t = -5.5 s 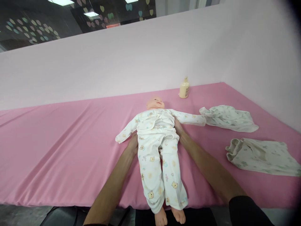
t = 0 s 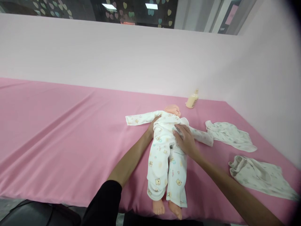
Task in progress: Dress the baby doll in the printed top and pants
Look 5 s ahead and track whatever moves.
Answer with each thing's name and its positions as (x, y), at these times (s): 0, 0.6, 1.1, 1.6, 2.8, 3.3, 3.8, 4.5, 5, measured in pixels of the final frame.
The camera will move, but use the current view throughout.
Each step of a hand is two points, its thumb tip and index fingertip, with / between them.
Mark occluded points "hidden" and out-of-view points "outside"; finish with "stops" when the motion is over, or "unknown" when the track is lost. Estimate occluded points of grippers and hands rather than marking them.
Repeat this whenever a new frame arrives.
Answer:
right hand: (175, 132)/(174, 126) (160, 120)/(165, 124) (159, 128)/(160, 127) (160, 129)/(163, 128) (178, 123)/(179, 123) (180, 118)/(182, 122) (182, 125)/(182, 125) (185, 129)/(190, 130) (186, 129)/(185, 130)

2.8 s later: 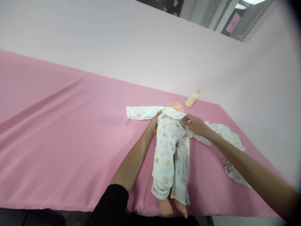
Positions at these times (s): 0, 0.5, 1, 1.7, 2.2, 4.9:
right hand: (183, 121)/(183, 122) (185, 117)/(187, 121) (187, 124)/(186, 124) (188, 128)/(193, 129) (190, 128)/(188, 129) (189, 131)/(192, 134)

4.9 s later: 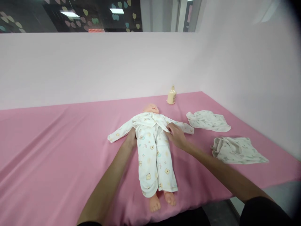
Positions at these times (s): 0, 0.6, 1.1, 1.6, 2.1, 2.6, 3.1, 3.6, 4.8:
left hand: (138, 121)/(145, 127) (138, 122)/(138, 122) (136, 138)/(137, 134) (134, 145)/(135, 144) (152, 140)/(152, 142) (151, 142)/(154, 134) (138, 143)/(142, 133) (141, 140)/(141, 134) (142, 153)/(145, 155)
right hand: (166, 130)/(169, 132) (158, 133)/(161, 135) (158, 134)/(160, 135) (158, 135)/(160, 135) (163, 136)/(163, 139) (162, 135)/(160, 131) (171, 140)/(167, 136) (167, 134)/(166, 138) (172, 138)/(177, 141)

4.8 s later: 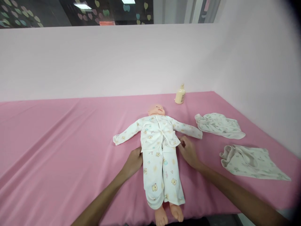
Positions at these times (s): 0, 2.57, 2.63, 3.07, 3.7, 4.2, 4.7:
left hand: (147, 154)/(149, 156) (150, 138)/(159, 138) (149, 138)/(158, 138) (150, 141)/(155, 141) (142, 145)/(134, 138) (151, 153)/(156, 153) (157, 152)/(160, 153)

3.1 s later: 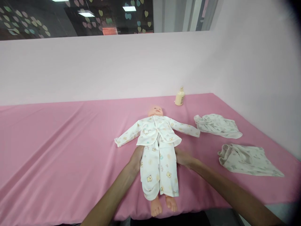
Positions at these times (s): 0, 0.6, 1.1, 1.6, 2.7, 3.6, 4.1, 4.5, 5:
baby doll in printed top and pants: (158, 144) (158, 146) (158, 146) (157, 146) (140, 147) (148, 141) (153, 139) (153, 140) (154, 142)
left hand: (152, 140)/(156, 140) (144, 143)/(137, 137) (152, 151)/(157, 151) (158, 150)/(160, 151) (168, 198)/(184, 191) (174, 172)/(180, 169) (151, 118)/(152, 121) (156, 118)/(157, 120) (156, 118)/(158, 119)
right hand: (170, 156)/(170, 159) (177, 141)/(171, 139) (168, 149)/(163, 151) (167, 133)/(165, 132) (153, 126)/(153, 123) (159, 117)/(159, 119) (159, 116)/(159, 118) (160, 116)/(161, 117) (160, 116)/(162, 117)

